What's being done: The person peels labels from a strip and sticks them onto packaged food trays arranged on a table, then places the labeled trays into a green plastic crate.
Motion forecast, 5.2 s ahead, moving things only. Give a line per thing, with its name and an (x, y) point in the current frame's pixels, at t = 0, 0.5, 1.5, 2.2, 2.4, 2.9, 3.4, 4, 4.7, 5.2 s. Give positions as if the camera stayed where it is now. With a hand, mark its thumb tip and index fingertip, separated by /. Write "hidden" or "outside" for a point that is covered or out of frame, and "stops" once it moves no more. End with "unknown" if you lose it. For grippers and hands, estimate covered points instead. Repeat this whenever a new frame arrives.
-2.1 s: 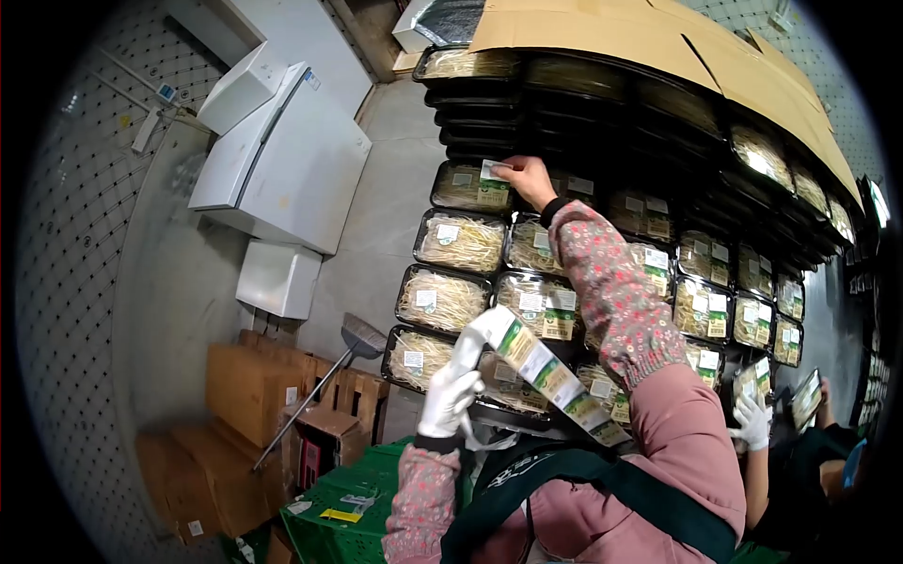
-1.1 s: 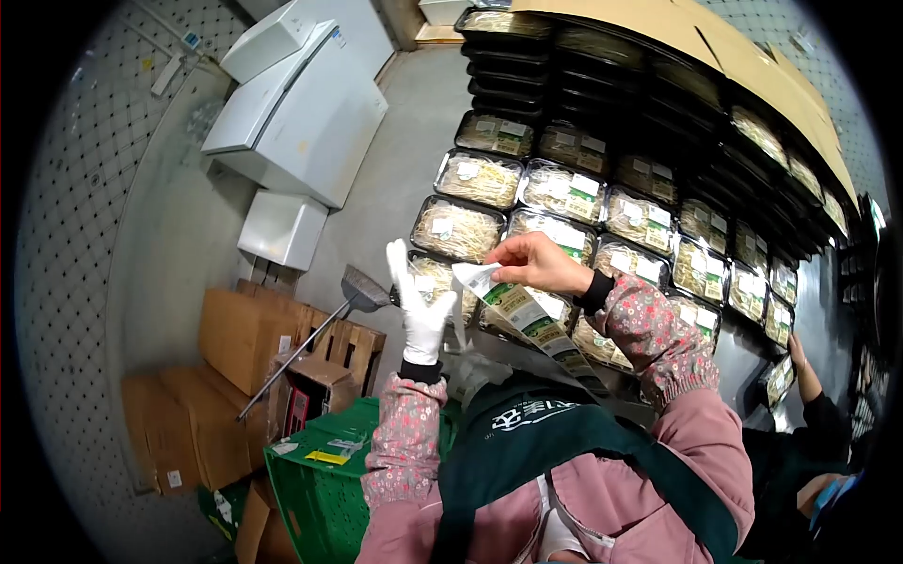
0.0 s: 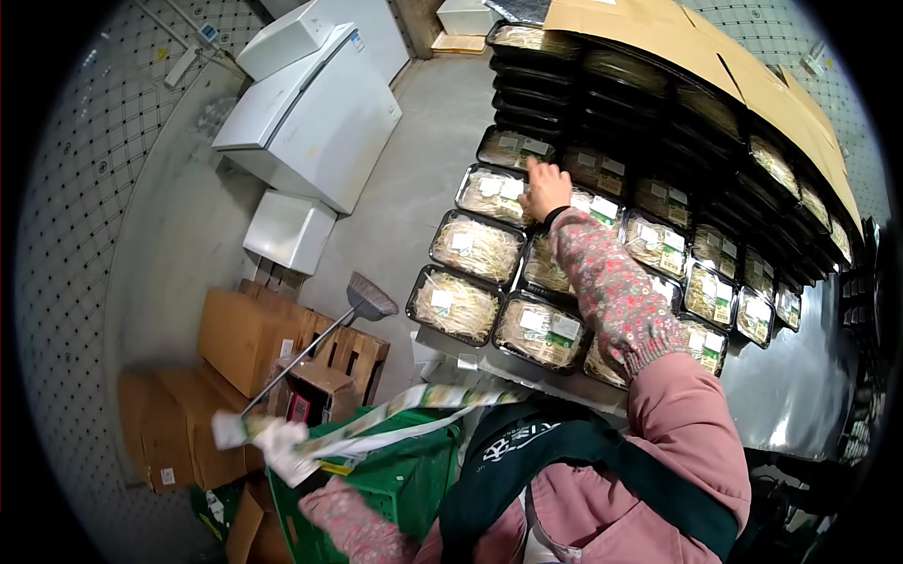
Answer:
long strip of labels: (370, 420) (466, 337) (449, 365) (429, 345) (413, 352) (381, 390) (432, 379) (418, 366) (445, 385) (592, 449)
green and white label: hidden hidden hidden hidden (441, 365) (476, 306) (477, 306) (477, 301) (469, 310) (472, 312)
left hand: (277, 428)/(273, 421) (466, 346)/(470, 332) (450, 382)/(454, 370) (431, 351)/(438, 348) (409, 358)/(417, 354) (365, 390)/(369, 383) (403, 371)/(409, 363) (388, 345)/(403, 329) (446, 397)/(460, 386) (585, 438)/(589, 397)
right hand: (525, 192)/(532, 162) (523, 223)/(513, 208) (500, 236)/(505, 235) (452, 367)/(442, 348) (448, 392)/(446, 384) (475, 302)/(479, 294) (482, 298)/(483, 293) (497, 294)/(495, 292) (474, 330)/(474, 309) (596, 429)/(591, 430)

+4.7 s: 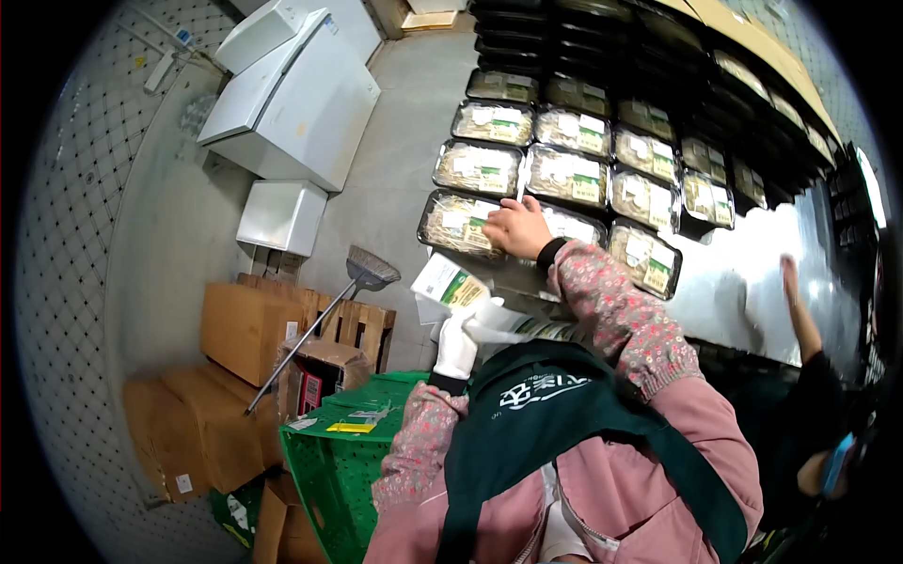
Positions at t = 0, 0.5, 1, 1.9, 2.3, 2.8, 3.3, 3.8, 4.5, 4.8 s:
long strip of labels: (466, 299) (664, 349) (703, 407) hidden hidden hidden hidden hidden hidden hidden
black wrapped food tray: (477, 168) (477, 168) (477, 168) (477, 168) (477, 168) (389, 251) (328, 561) outside (407, 481) (407, 481)
black wrapped food tray: (461, 224) (461, 224) (461, 224) (461, 224) (461, 224) (433, 305) (377, 540) (406, 548) (396, 547) (396, 547)
black wrapped food tray: (567, 176) (567, 176) (567, 176) (567, 176) (567, 176) (559, 172) (327, 433) (347, 452) (351, 455) (352, 494)
black wrapped food tray: (569, 231) (569, 231) (569, 231) (569, 231) (569, 231) (563, 233) (398, 495) (380, 525) (380, 525) (374, 520)
left hand: (468, 310)/(480, 300) (620, 325)/(615, 284) (667, 354)/(658, 365) (427, 275)/(418, 284) (431, 171)/(425, 180) (366, 277)/(366, 280) outside outside/(391, 563) (435, 525)/(436, 521) (409, 513)/(416, 512)
right hand: (488, 234)/(485, 216) (630, 313)/(624, 318) (675, 400)/(675, 396) (644, 308)/(652, 293) (596, 190)/(614, 194) (599, 172)/(602, 172) (336, 407)/(340, 397) (354, 433)/(347, 417) (349, 447)/(350, 430) (353, 486)/(349, 462)

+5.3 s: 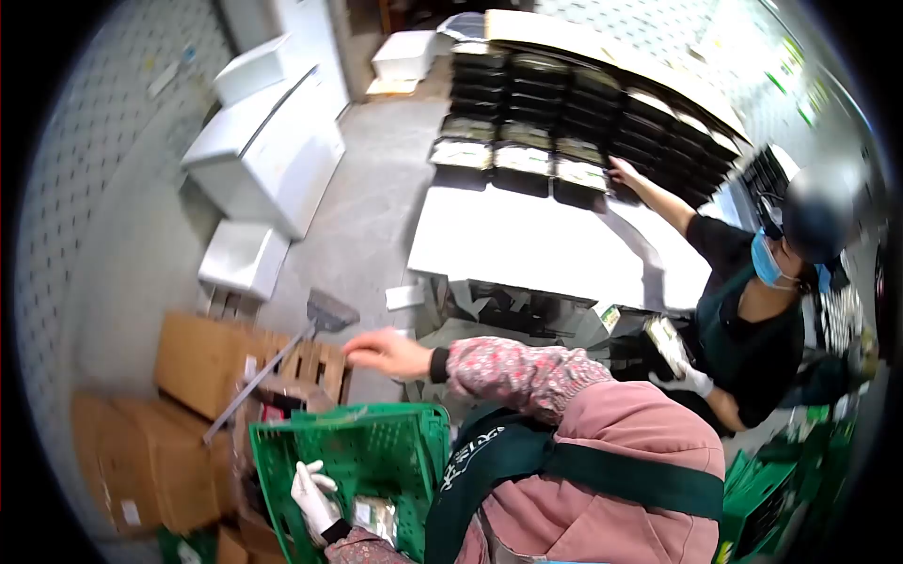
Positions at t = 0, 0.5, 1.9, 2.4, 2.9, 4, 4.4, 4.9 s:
black wrapped food tray: (467, 131) (467, 131) hidden (431, 192) (284, 386) (354, 433) (396, 445) (396, 445)
black wrapped food tray: (461, 155) (461, 155) hidden (458, 241) (351, 380) (355, 324) (384, 373) (373, 360)
black wrapped food tray: (525, 137) (525, 137) hidden (578, 210) (332, 229) (300, 316) stops
black wrapped food tray: (522, 161) (522, 161) hidden (554, 257) (386, 263) (342, 312) stops
left hand: (303, 463)/(322, 464) (418, 169)/(402, 172) unknown
right hand: (361, 356)/(354, 351) (553, 164)/(562, 166) unknown

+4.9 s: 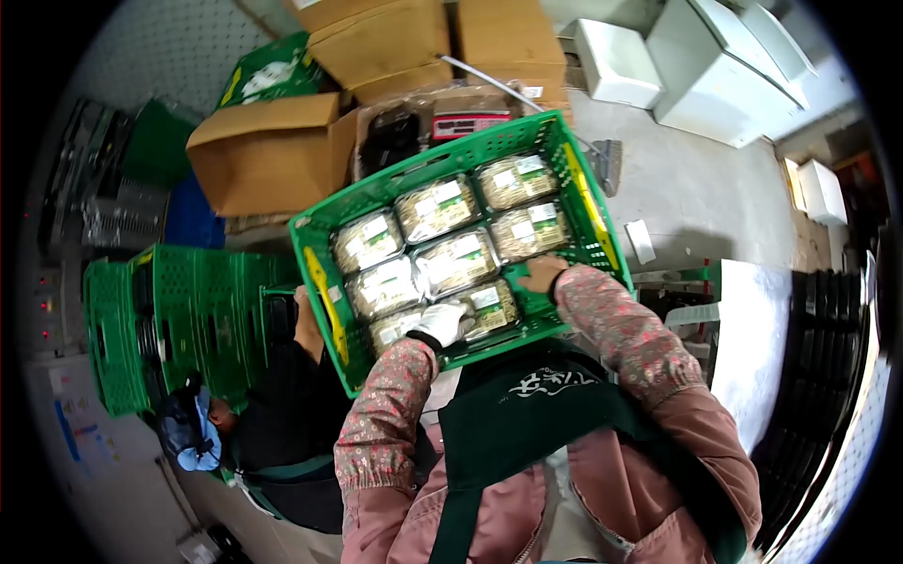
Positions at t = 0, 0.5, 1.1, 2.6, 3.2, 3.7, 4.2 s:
black wrapped food tray: (480, 310) hidden hidden hidden (495, 352) (495, 352) hidden
left hand: (472, 323)/(468, 314) (555, 255)/(552, 261) (720, 357)/(721, 352) (709, 417)/(706, 417) (683, 484)/(680, 485) (667, 505)/(665, 505) (655, 511)/(655, 510)
right hand: (521, 284)/(533, 270) (626, 308)/(626, 300) (679, 450)/(680, 446) (710, 436)/(714, 442) (687, 535)/(677, 531) (690, 527)/(678, 521) (676, 513)/(667, 509)

